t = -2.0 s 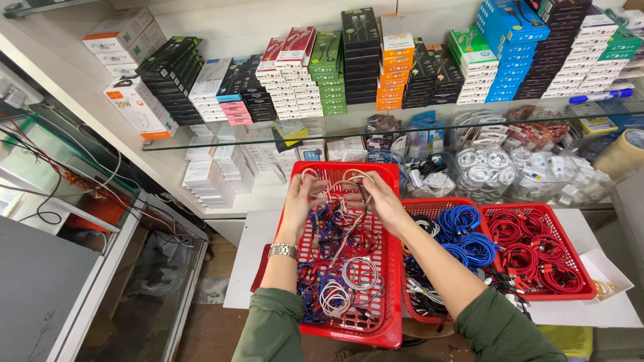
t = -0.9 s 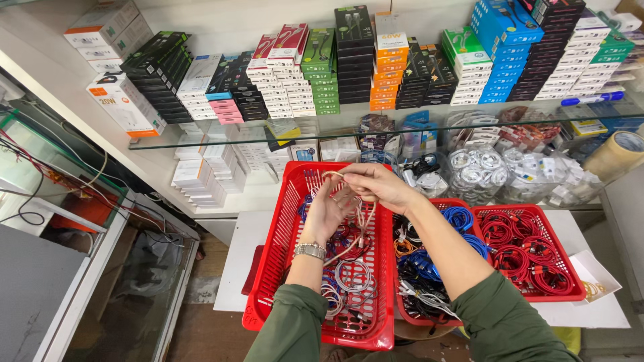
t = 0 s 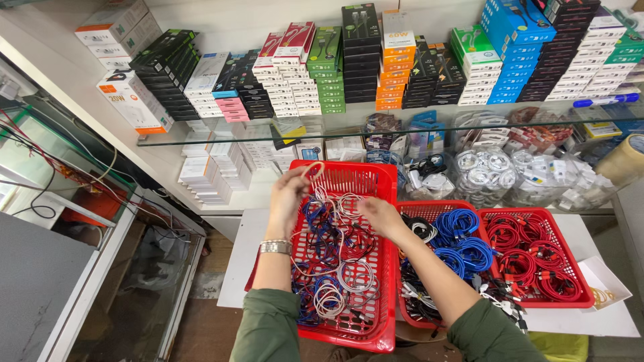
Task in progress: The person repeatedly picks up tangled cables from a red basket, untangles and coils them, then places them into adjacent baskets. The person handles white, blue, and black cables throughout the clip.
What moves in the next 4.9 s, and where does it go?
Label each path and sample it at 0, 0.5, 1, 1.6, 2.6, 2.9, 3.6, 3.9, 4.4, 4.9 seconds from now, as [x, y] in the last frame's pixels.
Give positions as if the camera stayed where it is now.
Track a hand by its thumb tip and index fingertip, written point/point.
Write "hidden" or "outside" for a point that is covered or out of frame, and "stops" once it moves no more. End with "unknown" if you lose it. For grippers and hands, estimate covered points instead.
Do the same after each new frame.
beige braided cable: [324, 189] [340, 181] [365, 198] [352, 163] [327, 185] [328, 202] [346, 188] [338, 188] [348, 181] [306, 197]
left hand: [302, 181]/[304, 170] [331, 186]/[334, 187] [353, 191]/[355, 179] [289, 182]/[296, 187] [277, 170]/[284, 171] [283, 155]/[292, 155] [334, 182]/[343, 197] [322, 189]/[317, 191] [307, 210]/[307, 219] [291, 180]/[295, 183]
right hand: [357, 210]/[358, 210] [353, 180]/[360, 195] [365, 176]/[368, 186] [409, 154]/[405, 146] [357, 215]/[359, 214] [349, 223]/[343, 226] [359, 196]/[357, 201] [353, 192]/[349, 208] [401, 169]/[397, 163] [329, 219]/[322, 225]

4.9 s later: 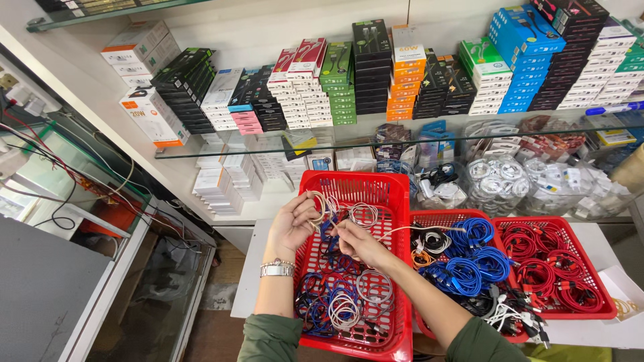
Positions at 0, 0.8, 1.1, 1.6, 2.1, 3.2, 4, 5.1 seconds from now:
beige braided cable: [318, 209] [345, 232] [331, 201] [354, 232] [341, 200] [366, 213] [384, 214] [401, 209]
left hand: [304, 193]/[308, 195] [336, 228]/[334, 245] [322, 184]/[330, 188] [351, 222]/[353, 241] [347, 188]/[352, 192] [362, 214]/[364, 211] [377, 215]/[378, 212] [396, 207]/[399, 207]
right hand: [341, 231]/[334, 237] [380, 213]/[374, 216] [344, 235]/[334, 233] [408, 194]/[400, 189] [357, 239]/[352, 236] [387, 209]/[386, 204] [400, 212]/[384, 211] [423, 228]/[422, 216]

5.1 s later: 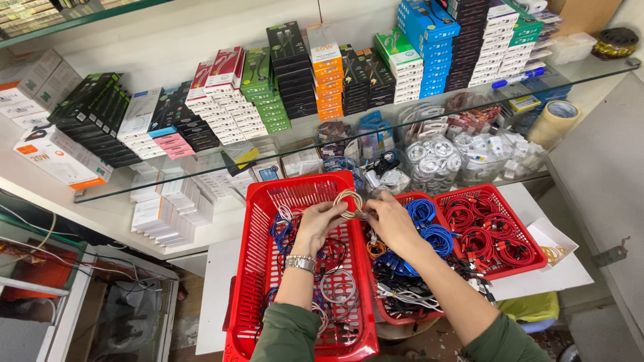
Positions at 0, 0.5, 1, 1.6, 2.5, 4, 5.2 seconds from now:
beige braided cable: [348, 204] [358, 205] [357, 209] [381, 214] hidden [384, 223] [384, 223]
black cable: hidden hidden hidden hidden hidden [309, 242] [318, 203]
left hand: [343, 203]/[346, 203] [355, 209]/[358, 208] [349, 205]/[350, 201] [370, 206]/[366, 197] [350, 224]/[352, 215] [289, 226]/[291, 224] [282, 221]/[288, 219]
right hand: [371, 218]/[368, 207] [372, 208]/[364, 205] [362, 215]/[359, 198] [386, 218]/[383, 203] [366, 206]/[366, 197] [329, 248]/[326, 242] [387, 128]/[372, 135]

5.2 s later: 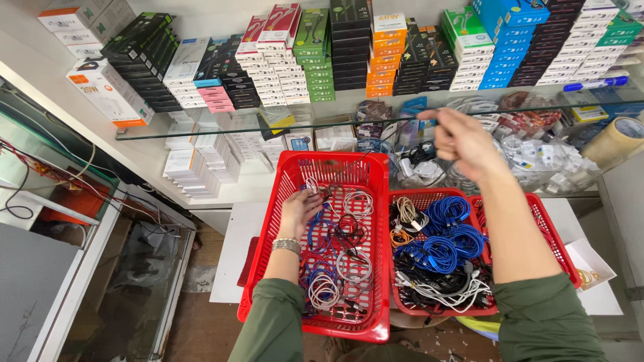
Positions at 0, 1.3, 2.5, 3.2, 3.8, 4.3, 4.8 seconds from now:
black cable: [347, 181] [341, 187] [312, 193] [292, 201] [293, 198] [327, 191] [305, 188]
left hand: [304, 193]/[310, 192] [334, 176]/[348, 184] [300, 192]/[312, 202] [288, 183]/[298, 181] [287, 177]/[297, 177] [310, 178]/[318, 187] [314, 191]/[308, 192]
right hand: [442, 114]/[422, 119] [342, 186]/[341, 178] [346, 158]/[347, 138] [300, 228]/[296, 237] [306, 231]/[300, 237] [339, 187]/[336, 194] [351, 208]/[350, 215]

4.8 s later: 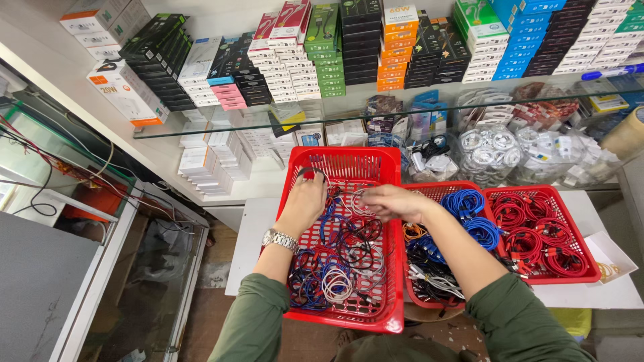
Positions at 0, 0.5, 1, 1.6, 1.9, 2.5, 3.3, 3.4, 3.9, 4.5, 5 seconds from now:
black cable: [317, 181] [322, 163] [313, 181] [315, 192] [331, 195] [300, 174] [356, 204] [354, 177] [356, 196] [350, 185] [358, 186]
left hand: [326, 184]/[320, 184] [313, 145]/[325, 146] [326, 195]/[315, 188] [323, 200]/[322, 201] [343, 207]/[339, 206] [292, 163]/[301, 163] [350, 194]/[353, 212] [340, 170]/[348, 184] [348, 182]/[357, 200] [339, 176]/[349, 178] [347, 194]/[352, 189]
right hand: [363, 200]/[362, 207] [355, 201]/[353, 201] [394, 170]/[387, 181] [357, 193]/[363, 179] [345, 208]/[350, 185] [329, 228]/[326, 226] [398, 154]/[397, 161] [375, 178]/[372, 183] [374, 173]/[370, 175] [365, 196]/[358, 200] [373, 189]/[369, 185]

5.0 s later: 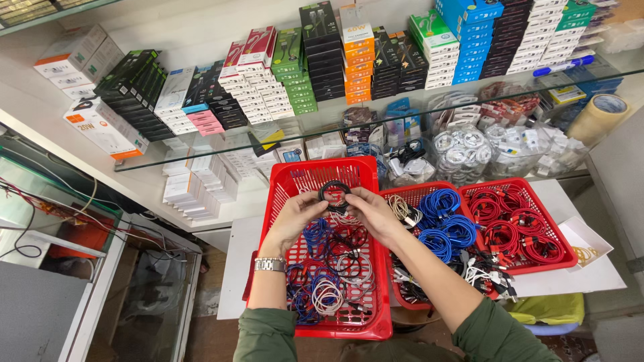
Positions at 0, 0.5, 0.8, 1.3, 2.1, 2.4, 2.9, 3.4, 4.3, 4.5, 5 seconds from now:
black cable: [335, 196] [352, 196] [353, 196] [348, 194] [328, 200] [323, 206] [319, 225] [305, 216] [295, 212] [292, 197] [325, 189]
left hand: [324, 204]/[329, 199] [344, 206]/[348, 200] [345, 203]/[347, 197] [340, 204]/[342, 199] [319, 203]/[321, 201] [316, 215]/[316, 209] [315, 226]/[317, 234] [298, 213]/[305, 215] [287, 206]/[296, 210] [293, 196]/[299, 200] [322, 189]/[330, 190]
right hand: [350, 197]/[346, 194] [358, 194]/[358, 191] [358, 190]/[360, 187] [353, 190]/[354, 184] [332, 205]/[330, 189] [328, 208]/[323, 204] [325, 230]/[318, 225] [333, 198]/[340, 197] [317, 186]/[320, 185] [306, 195]/[303, 189] [338, 196]/[337, 191]

